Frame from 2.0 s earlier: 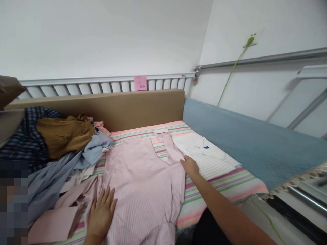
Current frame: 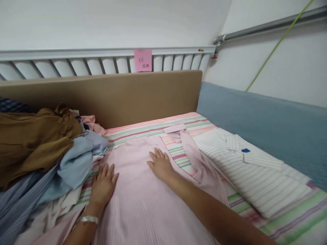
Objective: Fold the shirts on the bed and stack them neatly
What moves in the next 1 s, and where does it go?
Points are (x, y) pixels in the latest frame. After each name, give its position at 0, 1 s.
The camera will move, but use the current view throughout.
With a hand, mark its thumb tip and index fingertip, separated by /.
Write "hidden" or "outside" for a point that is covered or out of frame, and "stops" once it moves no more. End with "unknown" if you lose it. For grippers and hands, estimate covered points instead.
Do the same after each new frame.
left hand: (116, 174)/(113, 165) (126, 175)/(125, 163)
right hand: (146, 164)/(147, 154) (169, 156)/(167, 147)

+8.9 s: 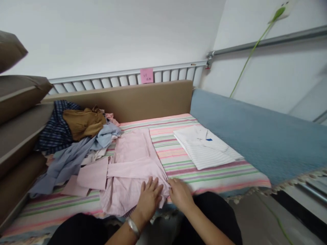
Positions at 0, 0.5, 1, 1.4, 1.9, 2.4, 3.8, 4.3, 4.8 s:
pink striped shirt: (134, 170) (131, 172) (130, 171) (131, 171) (131, 171) (130, 172) (135, 160) (134, 155) (138, 163)
left hand: (159, 196)/(164, 186) (118, 194)/(122, 183) (98, 180)/(97, 180) (82, 179)/(80, 183) (71, 169)/(74, 168) (76, 186)/(74, 186) (115, 121)/(112, 121) (142, 123)/(139, 125) (145, 127)/(144, 128)
right hand: (173, 188)/(168, 186) (156, 175)/(152, 168) (155, 178)/(152, 171) (155, 178)/(152, 170) (155, 176)/(152, 170) (156, 176)/(152, 170) (147, 167)/(145, 171) (152, 166)/(150, 167) (160, 163)/(157, 165)

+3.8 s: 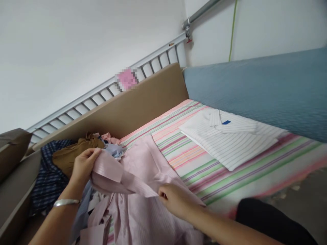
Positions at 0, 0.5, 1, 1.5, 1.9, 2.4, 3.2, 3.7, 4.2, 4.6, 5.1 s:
pink striped shirt: (146, 187) (144, 176) (153, 182) (155, 188) (149, 201) (149, 201) (142, 191) (145, 188) (147, 187) (147, 189) (147, 183)
left hand: (101, 151)/(101, 151) (140, 134)/(139, 137) (147, 136)/(147, 137) (151, 190)/(151, 180) outside (105, 233)/(110, 232) (116, 212)/(116, 215) (118, 215)/(119, 217) (116, 209)/(120, 210) (106, 222)/(108, 216) (111, 206)/(123, 198)
right hand: (162, 195)/(161, 201) (169, 187)/(167, 188) (177, 177)/(175, 181) (172, 172)/(179, 177) (174, 216)/(167, 195) (173, 211)/(168, 192) (124, 175)/(127, 168) (118, 168)/(120, 164) (121, 162)/(125, 161) (122, 162)/(125, 159) (126, 154)/(130, 155)

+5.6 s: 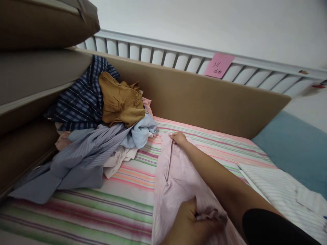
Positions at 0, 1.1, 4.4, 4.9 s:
pink striped shirt: (184, 194) (210, 238) (182, 192) (185, 193)
left hand: (226, 224)/(222, 213) outside/(182, 222) unknown
right hand: (169, 136)/(170, 138) (252, 242)/(233, 212) (158, 134)/(157, 133) (166, 137)/(167, 132)

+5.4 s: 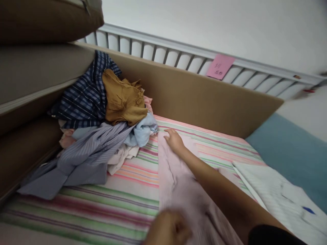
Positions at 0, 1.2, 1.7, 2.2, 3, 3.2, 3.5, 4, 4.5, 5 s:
pink striped shirt: (186, 194) (198, 212) (200, 211) (207, 219) (192, 206) (198, 211) (207, 222) (204, 219) (191, 199) (179, 188)
left hand: (183, 221)/(184, 224) (177, 237)/(172, 212) (175, 239)/(174, 215) (175, 239)/(175, 215) (175, 239)/(176, 217) (175, 239)/(175, 217) (176, 240)/(175, 217) (177, 241)/(176, 217) (171, 227)/(173, 211) unknown
right hand: (166, 137)/(164, 131) (266, 238)/(255, 217) (251, 174)/(245, 175) (269, 150)/(262, 146) (235, 180)/(234, 182) (237, 173)/(239, 178) (253, 158)/(248, 159) (252, 162)/(242, 145) (198, 130)/(199, 127) (162, 132)/(163, 127)

